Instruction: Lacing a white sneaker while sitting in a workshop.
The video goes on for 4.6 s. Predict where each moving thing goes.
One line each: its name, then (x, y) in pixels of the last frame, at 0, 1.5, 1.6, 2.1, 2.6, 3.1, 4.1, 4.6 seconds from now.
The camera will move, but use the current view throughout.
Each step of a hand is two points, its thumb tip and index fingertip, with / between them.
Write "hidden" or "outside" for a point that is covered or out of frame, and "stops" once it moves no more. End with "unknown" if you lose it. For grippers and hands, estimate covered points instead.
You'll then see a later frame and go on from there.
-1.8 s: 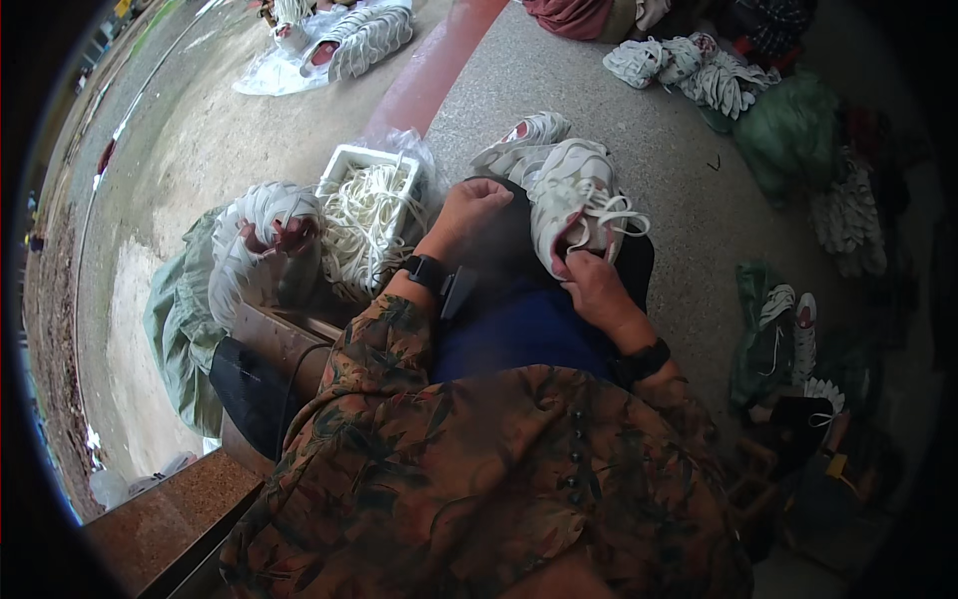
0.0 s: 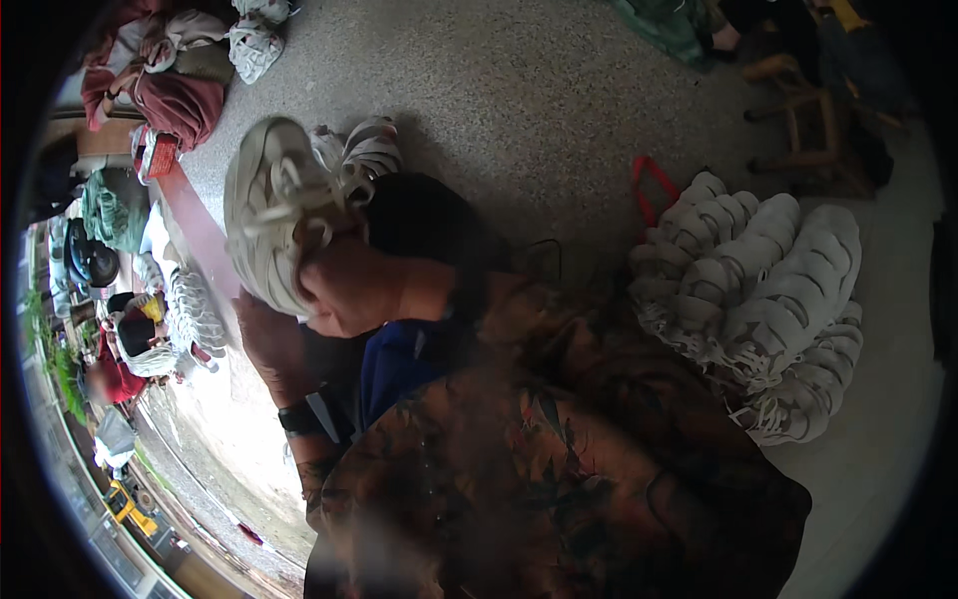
laced white sneaker upper stack: (287, 214) (603, 187) (606, 176) hidden hidden hidden hidden hidden
unlaced white sneaker upper stack with pink lining: (370, 153) (370, 153) (370, 153) (348, 166) (351, 177) (353, 175) (254, 350) (298, 324)
left hand: (250, 293)/(264, 259) (311, 236)/(313, 244) (328, 213)/(328, 228) (370, 198)/(369, 205) (382, 217)/(378, 209) (376, 180)/(380, 170) (340, 315)/(339, 291) (323, 351)/(310, 343)
right hand: (320, 322)/(330, 305) (582, 218)/(588, 213) (514, 183)/(519, 179) (391, 148)/(396, 135) (375, 135)/(387, 121) (394, 144)/(398, 145) (325, 336)/(296, 322) (374, 353)/(351, 342)

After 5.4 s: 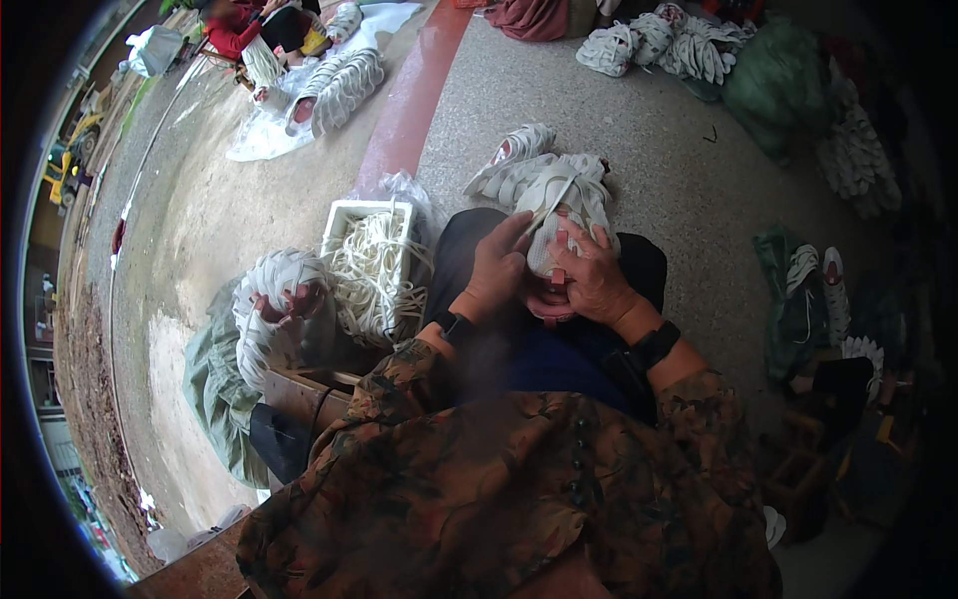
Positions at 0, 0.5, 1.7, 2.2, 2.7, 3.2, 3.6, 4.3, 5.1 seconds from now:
unlaced white sneaker upper stack with pink lining: (566, 232) (569, 238) (546, 220) (546, 226) (552, 222) (553, 218) (554, 218) (548, 221) (553, 228)
short white tie string: (557, 201) (557, 201) (633, 167) (587, 151) hidden hidden hidden hidden hidden
left hand: (523, 258)/(531, 215) (563, 297)/(557, 238) (576, 287)/(572, 241) (575, 287)/(570, 240) (576, 280)/(571, 241) (576, 281)/(580, 242) (575, 283)/(580, 242) (583, 298)/(591, 258) (575, 282)/(571, 236)
right hand: (561, 278)/(553, 244) (572, 280)/(557, 251) (654, 130)/(655, 146) (608, 135)/(601, 120) (595, 259)/(604, 220) (579, 273)/(594, 226) (579, 272)/(593, 226) (574, 275)/(587, 223) (566, 263)/(584, 218)

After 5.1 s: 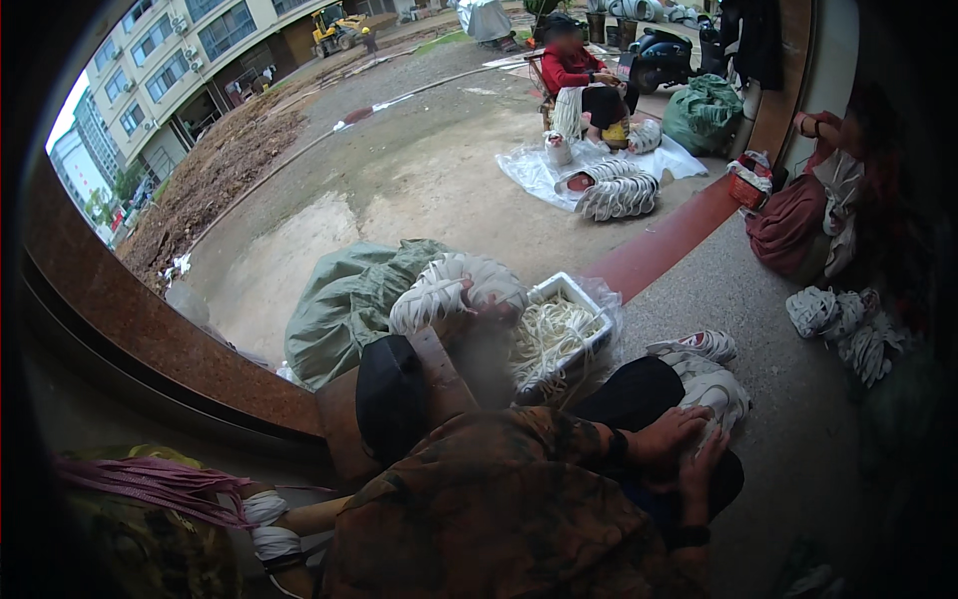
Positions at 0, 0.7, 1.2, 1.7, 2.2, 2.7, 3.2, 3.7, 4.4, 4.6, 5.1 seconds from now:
left hand: (683, 461)/(707, 428) (684, 373)/(701, 314) (403, 60)/(353, 36) (645, 348)/(653, 301) (660, 422)/(672, 409) (664, 425)/(669, 417) (693, 439)/(702, 408) stops

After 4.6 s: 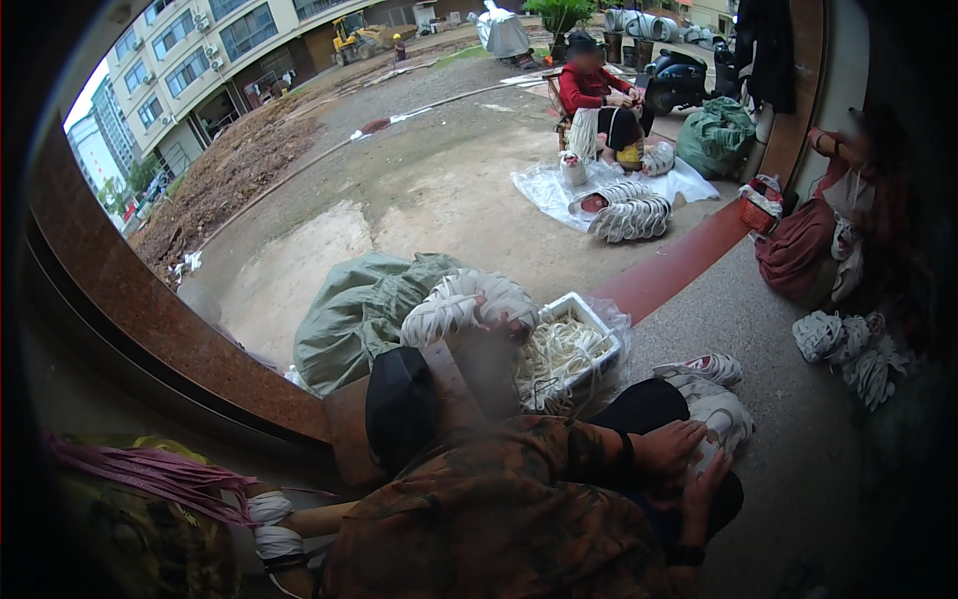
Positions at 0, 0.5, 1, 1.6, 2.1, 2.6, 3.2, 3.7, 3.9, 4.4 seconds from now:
left hand: (684, 463)/(707, 431) (689, 463)/(709, 432) (690, 463)/(708, 434) (693, 461)/(707, 435) (694, 455)/(704, 430) (693, 448)/(708, 414) (394, 73)/(343, 61) (572, 250)/(544, 211) (631, 347)/(620, 307) (653, 447)/(663, 406)

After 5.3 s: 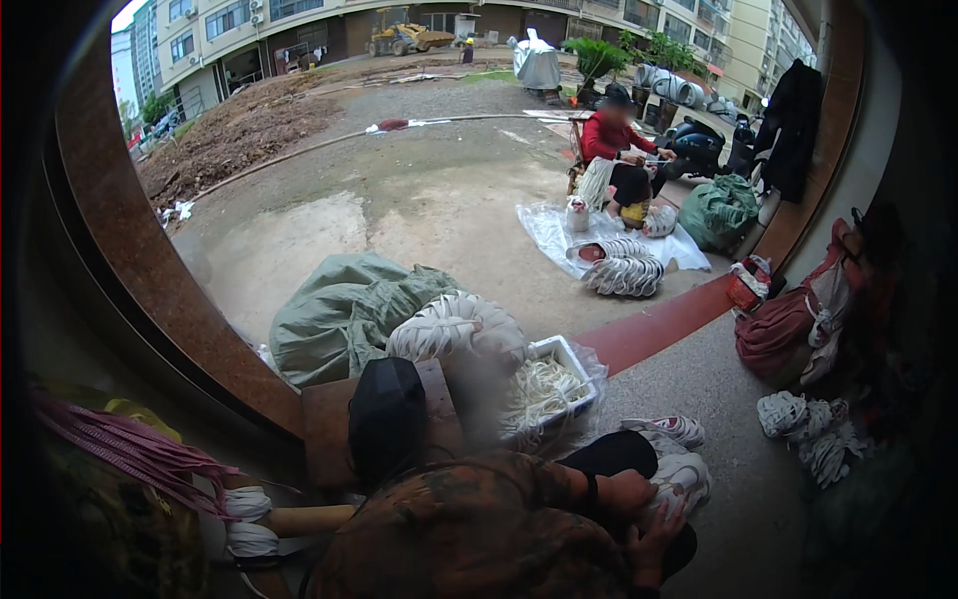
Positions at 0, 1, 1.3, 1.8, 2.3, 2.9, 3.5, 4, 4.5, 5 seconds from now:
white shoelace: hidden hidden hidden hidden hidden hidden (522, 423) (522, 396) (635, 343) (722, 472)
left hand: (639, 510)/(645, 495) (636, 515)/(645, 497) (643, 516)/(652, 486) (653, 508)/(656, 482) (647, 517)/(654, 499) (524, 422)/(528, 418) (520, 428)/(520, 425) (517, 381)/(521, 378) (653, 293)/(664, 286) (789, 400)/(797, 400)
right hand: (630, 528)/(666, 502) (628, 517)/(660, 490) (639, 527)/(671, 500) (653, 530)/(682, 511) (655, 527)/(685, 514) (683, 571)/(695, 564) (686, 570)/(696, 565) (685, 565)/(697, 558) (682, 546)/(697, 539) (687, 528)/(688, 480)

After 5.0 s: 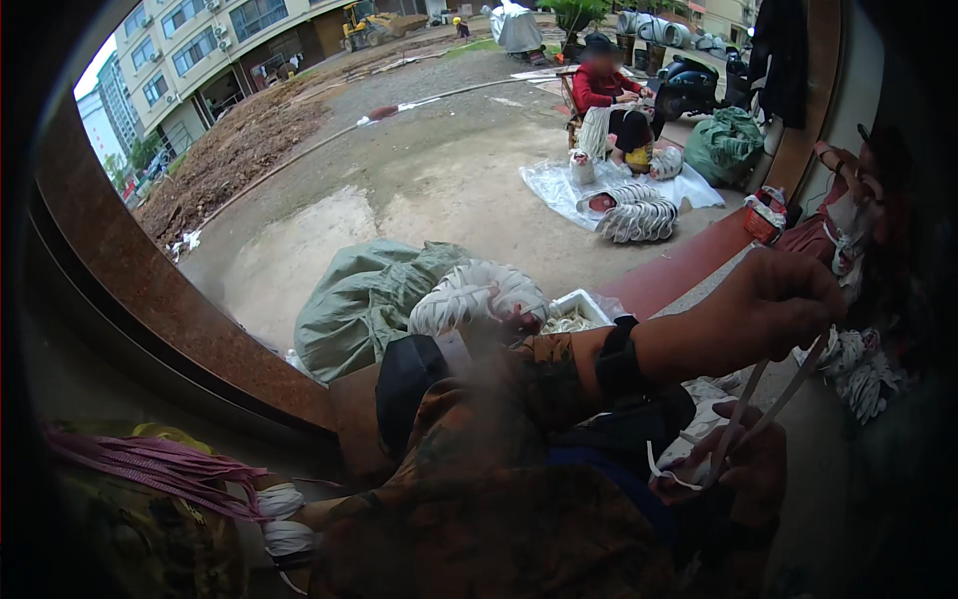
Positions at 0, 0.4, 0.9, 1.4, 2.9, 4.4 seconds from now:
white shoelace: (756, 412) (745, 387) (667, 432) (722, 467) (661, 435) (705, 427)
left hand: (819, 324)/(828, 322) (709, 230)/(717, 231) (599, 340)/(599, 342) (701, 478)/(721, 463) (604, 385)/(603, 384) (701, 431)/(696, 433)
right hand: (725, 478)/(723, 424) (778, 500)/(787, 485) (758, 496)/(759, 495) (726, 471)/(725, 471) (725, 482)/(726, 489) (704, 442)/(713, 443)

